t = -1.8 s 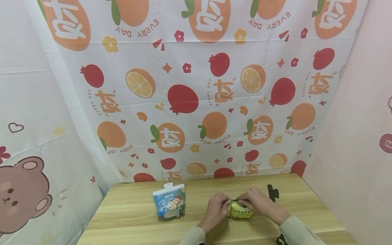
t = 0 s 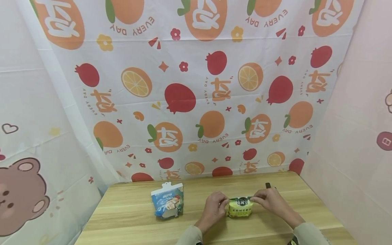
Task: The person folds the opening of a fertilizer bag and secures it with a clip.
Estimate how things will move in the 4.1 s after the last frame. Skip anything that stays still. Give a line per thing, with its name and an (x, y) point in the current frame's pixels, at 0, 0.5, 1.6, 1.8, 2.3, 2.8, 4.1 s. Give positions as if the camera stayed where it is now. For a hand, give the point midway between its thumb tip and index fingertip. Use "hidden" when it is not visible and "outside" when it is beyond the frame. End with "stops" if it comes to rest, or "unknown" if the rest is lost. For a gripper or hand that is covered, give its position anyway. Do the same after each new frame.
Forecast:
black bag clip: (269, 187) (269, 187) (269, 187) (269, 187) (270, 190) (271, 193) (273, 196)
left hand: (218, 203) (221, 205) (233, 208) stops
right hand: (241, 201) (241, 200) (242, 202) (242, 203) (246, 190) (262, 186) (266, 193)

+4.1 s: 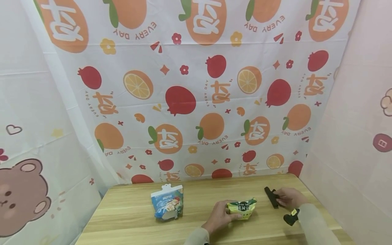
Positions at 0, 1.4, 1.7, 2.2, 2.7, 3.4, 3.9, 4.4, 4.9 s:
black bag clip: (272, 197) (243, 194) (243, 196) (241, 200) (242, 202) (240, 202) stops
right hand: (265, 195) (237, 194) (237, 197) (234, 201) (234, 204) (233, 203) (232, 203) (236, 194) (240, 204)

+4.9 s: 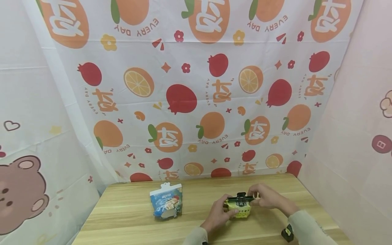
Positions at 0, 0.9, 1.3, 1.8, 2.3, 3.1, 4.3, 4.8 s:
yellow fertilizer bag: (239, 208) (240, 208) (241, 209) (240, 207) (236, 204) (235, 200) stops
black bag clip: (241, 198) (241, 198) (242, 199) (241, 198) (236, 190) (234, 186) (231, 186) (230, 185)
left hand: (227, 207) (229, 208) (229, 209) (227, 208) (223, 207) (219, 200) stops

